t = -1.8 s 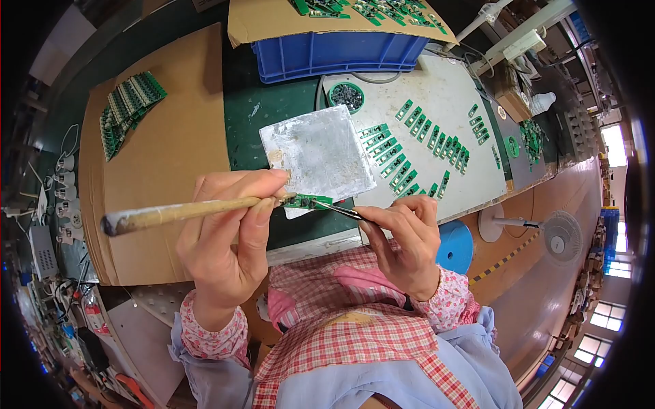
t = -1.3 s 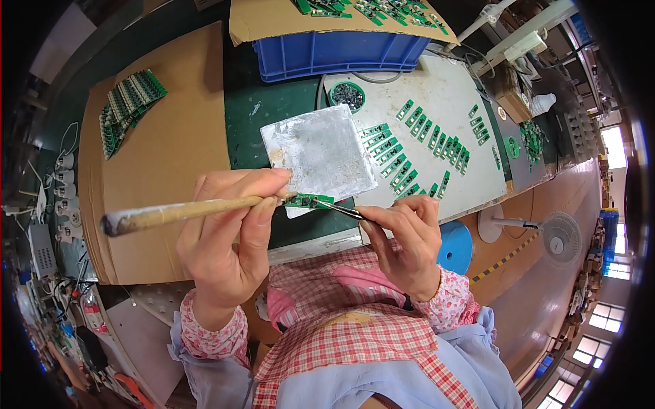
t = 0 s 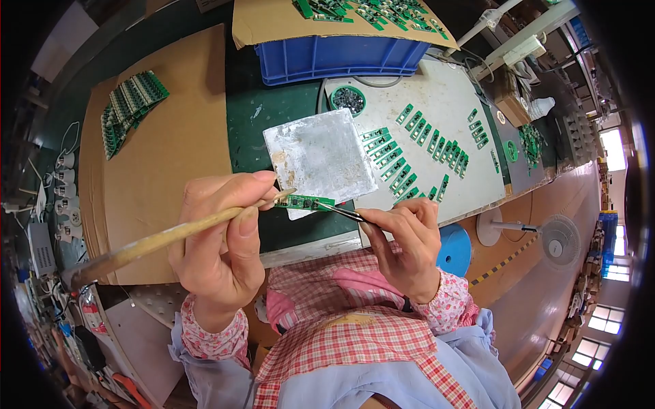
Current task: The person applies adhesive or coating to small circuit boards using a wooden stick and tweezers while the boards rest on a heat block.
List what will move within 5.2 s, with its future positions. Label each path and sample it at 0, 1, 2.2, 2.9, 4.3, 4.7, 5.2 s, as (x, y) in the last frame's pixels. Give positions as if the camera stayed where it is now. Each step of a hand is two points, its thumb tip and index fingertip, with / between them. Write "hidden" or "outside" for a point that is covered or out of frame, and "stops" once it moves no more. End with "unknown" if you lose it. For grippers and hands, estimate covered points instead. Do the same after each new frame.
wooden stick: (200, 225) (201, 228) (182, 249) (171, 268) (233, 271) (401, 245) (461, 216)
black tweezers: (354, 215) (353, 216) (381, 224) (368, 223) (448, 222) (494, 221) (498, 200)
small green circuit board: (307, 203) (307, 203) (307, 203) (305, 203) (428, 187) (496, 188) (501, 172)
left hand: (247, 202)/(255, 181) (247, 206)/(255, 181) (215, 236)/(225, 196) (185, 258)/(196, 220) (234, 274)/(244, 223) (407, 249)/(400, 214) (470, 217)/(451, 196)
right hand: (366, 227)/(364, 209) (369, 225)/(366, 211) (391, 231)/(377, 218) (380, 226)/(363, 221) (458, 230)/(444, 220) (500, 227)/(491, 219) (501, 203)/(494, 197)

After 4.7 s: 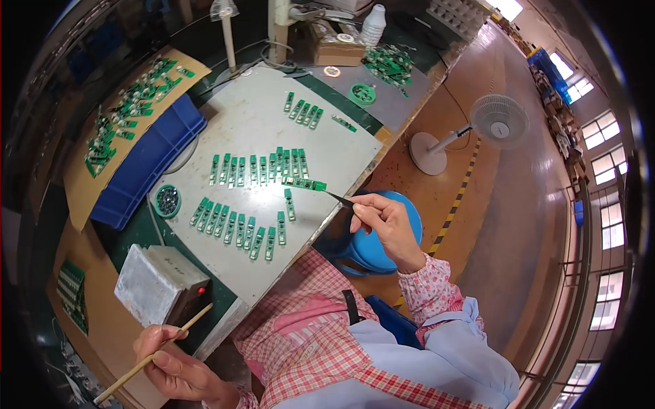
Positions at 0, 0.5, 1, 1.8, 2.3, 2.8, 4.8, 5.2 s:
wooden stick: (156, 353) (193, 303) (222, 287) (242, 281) hidden hidden hidden hidden
black tweezers: (350, 204) (371, 158) (366, 152) (372, 155) (371, 142) (364, 141) stops
small green circuit board: (304, 184) (347, 133) (344, 128) stops
left hand: (154, 357)/(154, 329) (195, 302)/(198, 277) (220, 281)/(226, 265) (250, 274)/(252, 265) (292, 245)/(288, 247) (299, 237)/(294, 237) (303, 237)/(299, 233) (302, 237)/(298, 233)
right hand: (359, 207)/(346, 203) (375, 159)/(366, 158) (369, 151)/(362, 153) (377, 156)/(370, 158) (368, 145)/(372, 141) (365, 145)/(367, 139) stops

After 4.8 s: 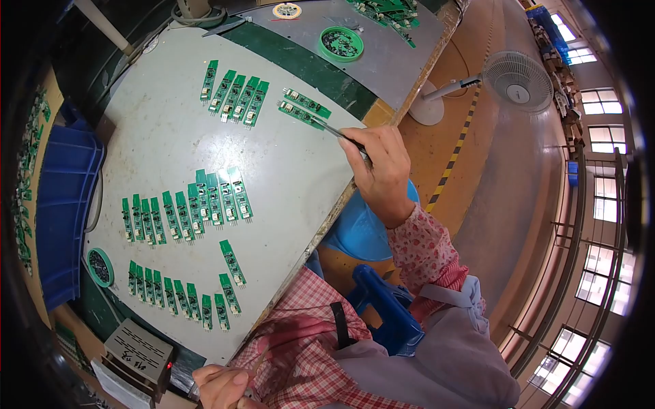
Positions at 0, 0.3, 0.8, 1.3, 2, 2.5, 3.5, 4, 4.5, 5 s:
wooden stick: hidden hidden hidden hidden hidden outside outside outside outside (246, 408)
black tweezers: (346, 138) (346, 138) (345, 138) (346, 138) (345, 137) (374, 152) (239, 260) (242, 251) (280, 254) (300, 258)
small green circuit board: (232, 263) (232, 263) (232, 263) (232, 263) (232, 263) (232, 263) (232, 263) (243, 262) (264, 259) (271, 259)
left hand: (248, 400)/(243, 375) (247, 399)/(243, 374) (247, 403)/(239, 378) (246, 401)/(243, 377) (249, 400)/(240, 376) outside/(260, 404) (250, 407)/(248, 400) outside/(246, 400) outside/(251, 399) (254, 406)/(254, 394)
right hand: (346, 142)/(349, 133) (347, 143)/(349, 136) (346, 142)/(348, 135) (347, 142)/(349, 134) (347, 141)/(350, 132) (370, 160)/(376, 150) (253, 264)/(219, 254) (255, 257)/(235, 244) (288, 260)/(274, 242) (300, 267)/(295, 247)

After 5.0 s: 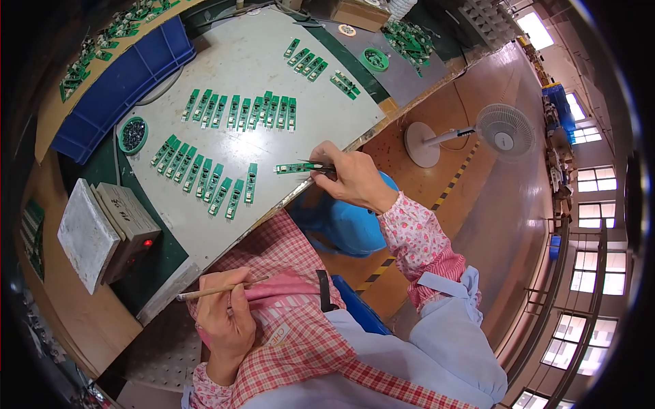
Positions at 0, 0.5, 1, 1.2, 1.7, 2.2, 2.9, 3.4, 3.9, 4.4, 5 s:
wooden stick: (222, 289) (225, 286) (229, 284) (227, 287) (230, 289) (207, 317) (108, 363) (103, 355) (90, 365) hidden (36, 302)
black tweezers: (319, 168) (338, 175) (333, 189) (331, 189) (330, 193) (316, 205) (122, 270) (119, 272) (128, 272) (171, 255) (218, 218)
small green circuit board: (295, 168) (294, 173) (294, 173) (294, 173) (294, 176) (267, 187) (91, 271) (91, 277) stops
left hand: (234, 284)/(240, 271) (238, 281)/(243, 266) (245, 278)/(249, 265) (244, 280)/(248, 267) (240, 285)/(246, 271) (221, 313)/(222, 297) (109, 358)/(108, 342) (105, 350)/(104, 335) (91, 361)/(88, 343) (39, 317)/(36, 294) (46, 298)/(41, 287)
right hand: (318, 175)/(319, 159) (328, 181)/(334, 171) (338, 191)/(329, 191) (335, 191)/(327, 194) (333, 193)/(326, 197) (319, 205)/(311, 208) (122, 275)/(131, 274) (116, 275)/(128, 275) (127, 276)/(137, 276) (167, 247)/(156, 218) (224, 207)/(206, 185)

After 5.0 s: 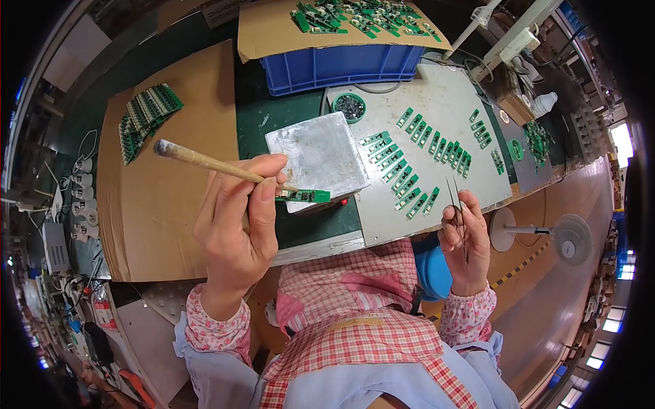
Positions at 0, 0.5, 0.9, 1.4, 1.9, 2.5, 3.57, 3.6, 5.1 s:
wooden stick: (230, 170) (239, 169) (239, 170) (239, 171) (246, 179) (248, 187) (255, 195) (255, 195) (248, 197)
black tweezers: (457, 213) (459, 213) (460, 213) (460, 214) (464, 212) (455, 184) (360, 201) (361, 201) (342, 201)

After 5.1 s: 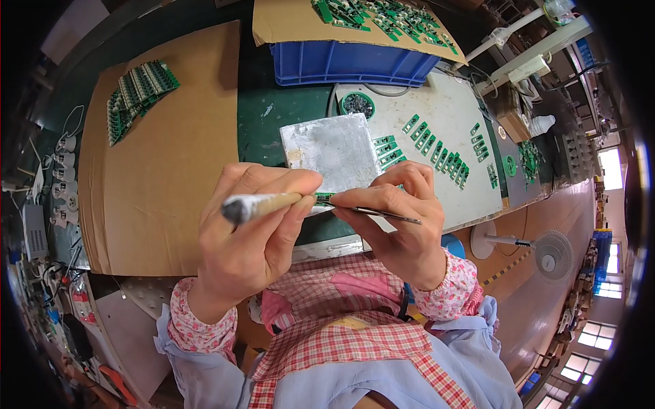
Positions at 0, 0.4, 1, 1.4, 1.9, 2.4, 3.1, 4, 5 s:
wooden stick: (274, 202) (273, 202) (271, 202) (270, 201) (270, 198) (278, 189) (283, 207) (207, 281) (205, 278)
black tweezers: (368, 211) (369, 211) (369, 211) (368, 211) (376, 219) (365, 217) (390, 215) (401, 206) (365, 213)
right hand: (343, 215)/(340, 198) (343, 215)/(340, 198) (343, 217)/(341, 199) (343, 217)/(341, 199) (349, 224)/(349, 201) (338, 224)/(339, 202) (362, 217)/(367, 198) (401, 215)/(409, 200) (372, 220)/(378, 207)

